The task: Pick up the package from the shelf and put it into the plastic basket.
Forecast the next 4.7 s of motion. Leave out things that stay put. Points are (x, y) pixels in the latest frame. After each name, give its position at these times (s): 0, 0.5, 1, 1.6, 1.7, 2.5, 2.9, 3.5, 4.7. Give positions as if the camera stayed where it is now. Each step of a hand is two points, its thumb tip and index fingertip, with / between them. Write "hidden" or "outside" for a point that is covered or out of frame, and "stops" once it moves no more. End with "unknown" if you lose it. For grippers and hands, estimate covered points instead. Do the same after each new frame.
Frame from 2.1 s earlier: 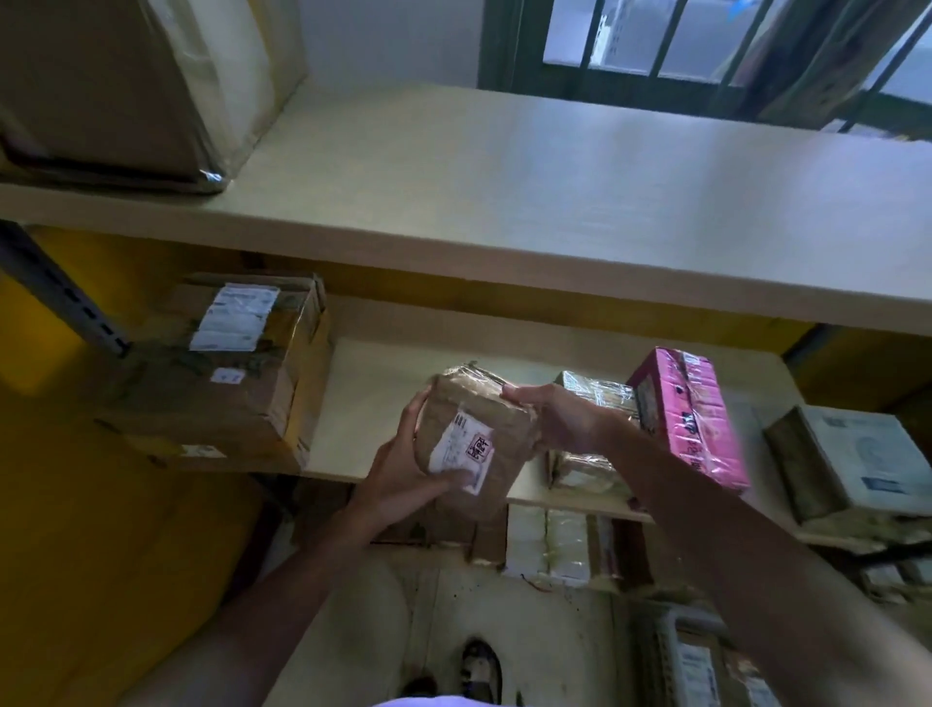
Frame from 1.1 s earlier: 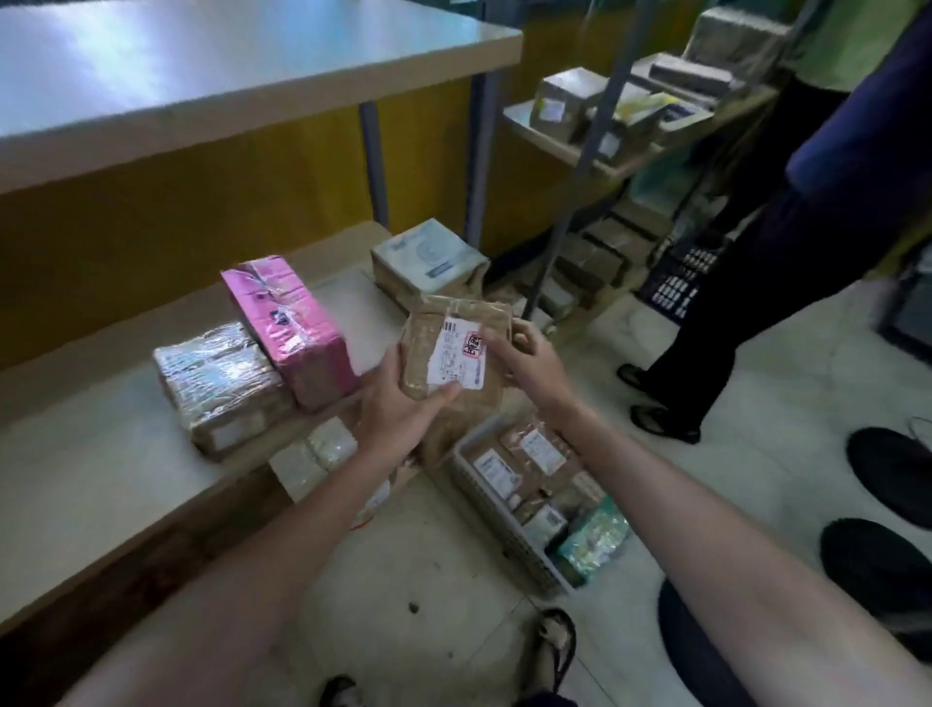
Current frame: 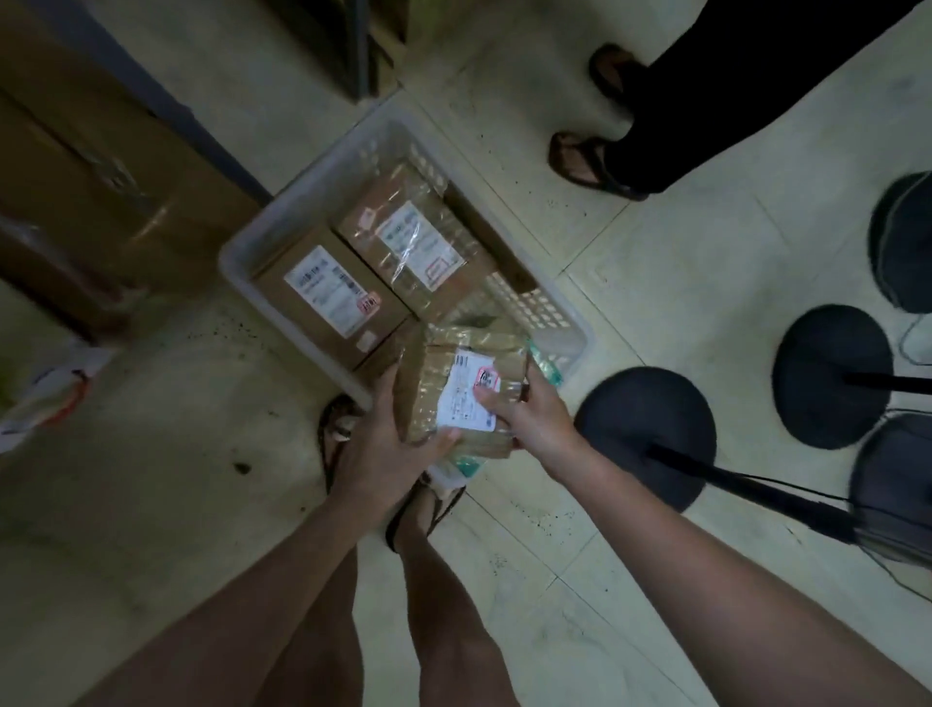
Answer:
small brown taped package: (463, 389) (466, 275) (475, 323) (481, 310) (484, 310) (488, 323) (486, 318) (481, 312) hidden
left hand: (458, 428)/(412, 353) (388, 389)/(387, 339) (386, 398)/(391, 348) (388, 398)/(389, 347) (388, 396)/(390, 346) (429, 346)/(445, 279) (422, 325)/(432, 263) (423, 350)/(423, 304) unknown
right hand: (470, 385)/(491, 357) (472, 273)/(504, 268) (482, 321)/(520, 321) (479, 313)/(512, 314) (484, 313)/(530, 302) (498, 318)/(522, 294) (493, 317)/(516, 300) (507, 310)/(512, 296) unknown

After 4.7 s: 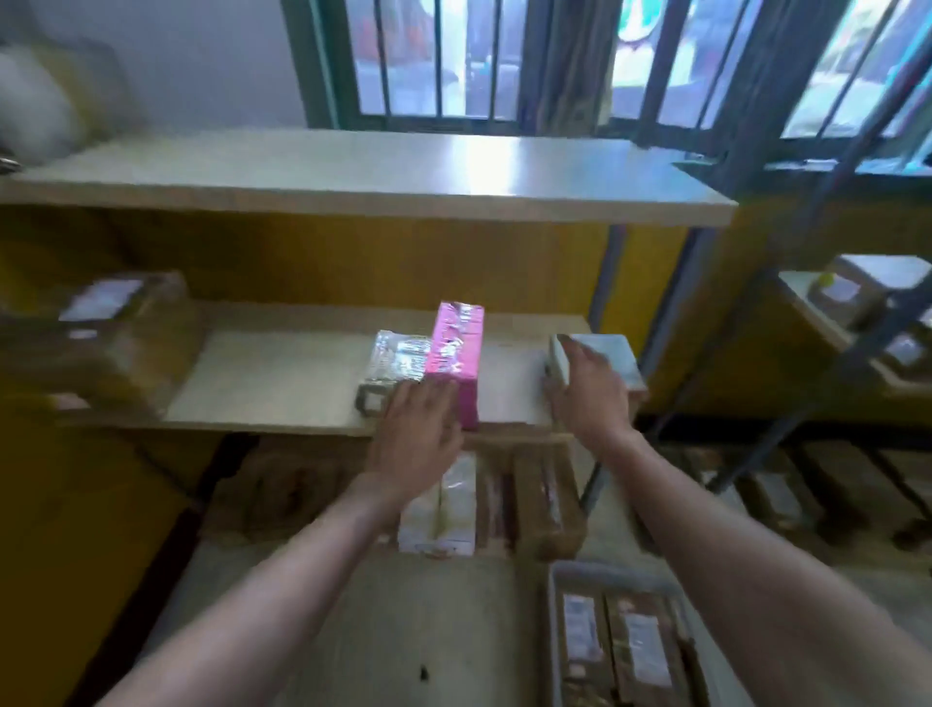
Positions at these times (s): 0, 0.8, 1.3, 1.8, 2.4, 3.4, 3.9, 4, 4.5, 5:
shiny tape-wrapped package: (395, 367) (395, 367) (371, 374) (298, 377) (295, 411) (569, 571) (623, 599) (628, 599) (623, 576) (598, 570)
left hand: (458, 421)/(455, 379) (240, 416)/(244, 386) (260, 403)/(261, 362) (232, 400)/(214, 327) (248, 405)/(238, 376) (555, 554)/(553, 524) (564, 612)/(567, 593) (554, 625)/(554, 609) (557, 624)/(553, 615) (543, 598)/(548, 578)
right hand: (544, 377)/(562, 335) (330, 388)/(334, 336) (327, 386)/(323, 343) (246, 330)/(239, 332) (271, 370)/(298, 352) (591, 567)/(609, 563) (632, 604)/(649, 605) (634, 600)/(652, 605) (627, 585)/(652, 603) (599, 570)/(626, 546)

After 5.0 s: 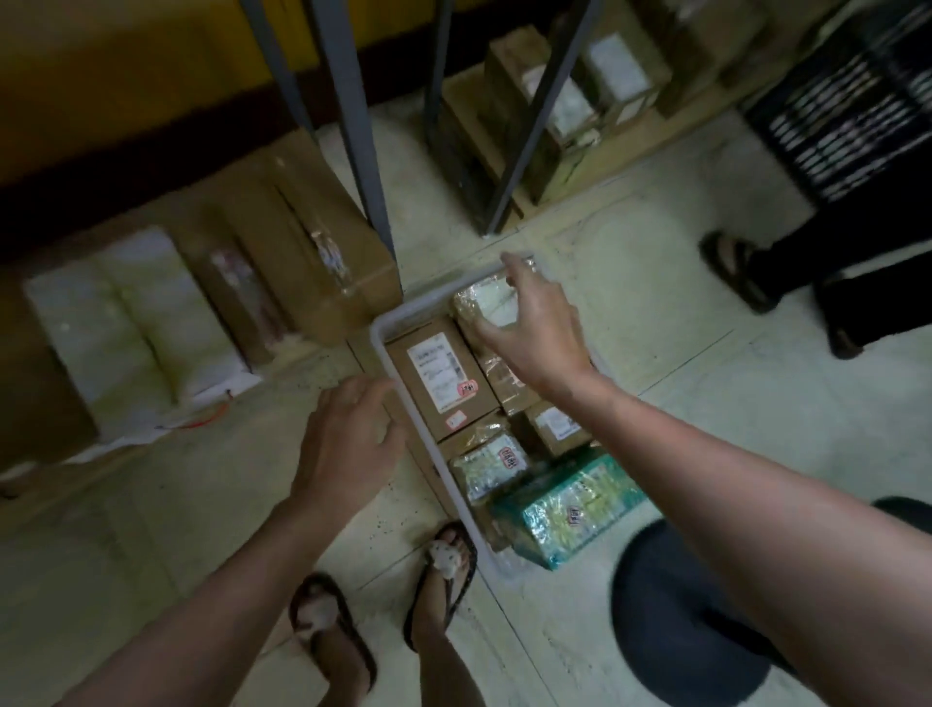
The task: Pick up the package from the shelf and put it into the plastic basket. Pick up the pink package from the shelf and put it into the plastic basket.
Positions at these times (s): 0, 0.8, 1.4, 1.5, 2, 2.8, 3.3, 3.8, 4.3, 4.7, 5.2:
pink package: hidden hidden hidden hidden hidden hidden hidden (604, 45) (527, 432) (540, 381) (535, 363)

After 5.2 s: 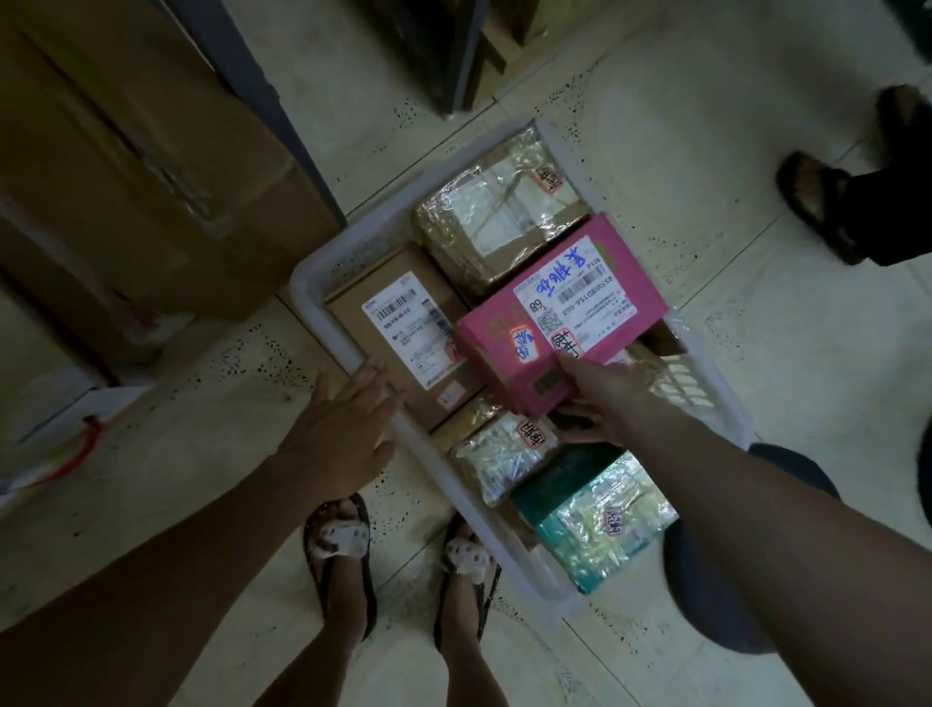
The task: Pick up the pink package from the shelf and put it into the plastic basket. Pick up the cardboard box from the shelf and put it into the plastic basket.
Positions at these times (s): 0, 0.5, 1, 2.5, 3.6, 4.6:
pink package: (561, 313) (736, 483) stops
left hand: (397, 427)/(406, 372) (373, 424)/(375, 274) unknown
right hand: (548, 358)/(555, 377) (651, 224)/(687, 86) unknown

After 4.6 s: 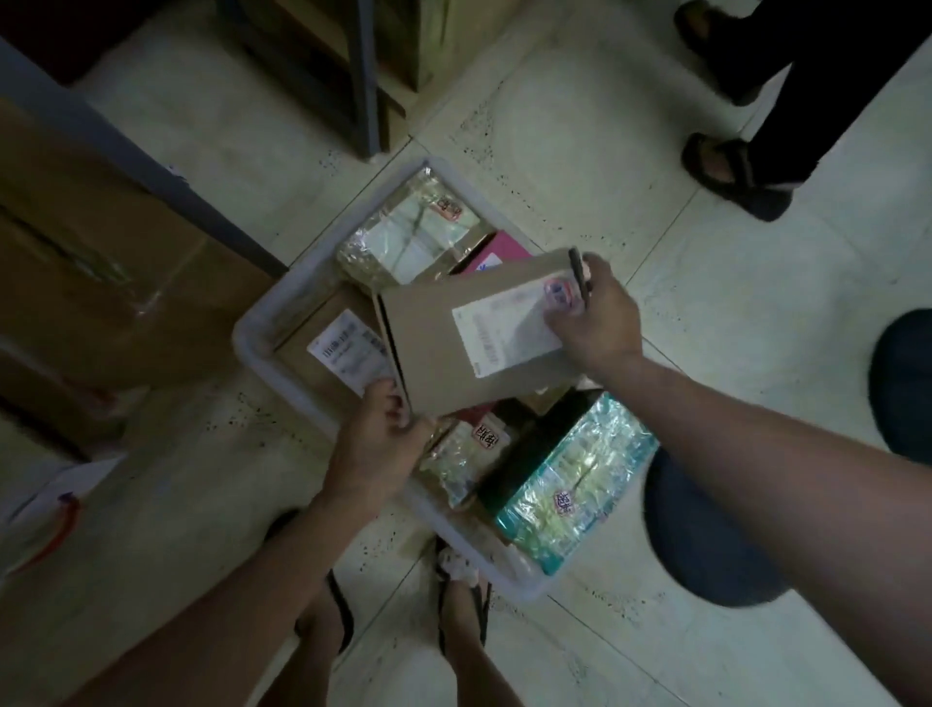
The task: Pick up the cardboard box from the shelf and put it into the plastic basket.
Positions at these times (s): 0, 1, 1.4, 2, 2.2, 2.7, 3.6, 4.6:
left hand: (429, 417)/(412, 387) (69, 424)/(31, 267) unknown
right hand: (547, 306)/(573, 259) (281, 33)/outside unknown

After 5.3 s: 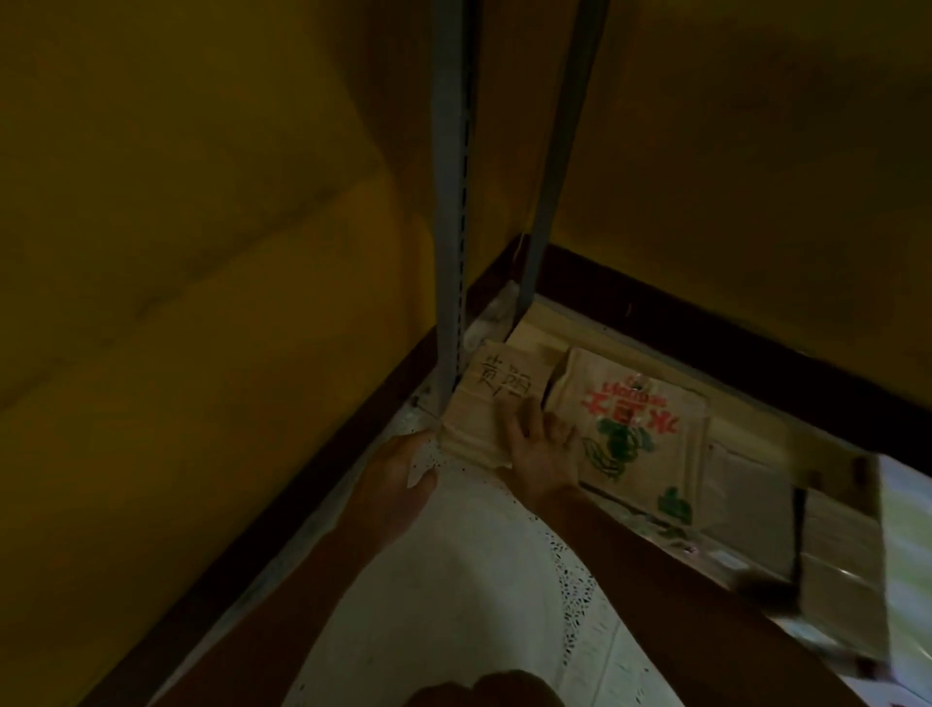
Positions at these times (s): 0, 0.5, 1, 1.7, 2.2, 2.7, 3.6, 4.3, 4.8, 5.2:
brown cardboard box with white label: (494, 396) (490, 396) (481, 388) (555, 420) (768, 522) outside outside outside outside outside
left hand: (435, 466)/(430, 426) (428, 478)/(423, 438) (444, 465)/(422, 405) (562, 455)/(541, 383) (773, 520)/(769, 490) outside outside outside outside outside
right hand: (493, 466)/(507, 399) (515, 440)/(508, 391) (523, 382)/(513, 368) (656, 361)/(632, 337) (844, 545)/outside outside outside outside outside outside

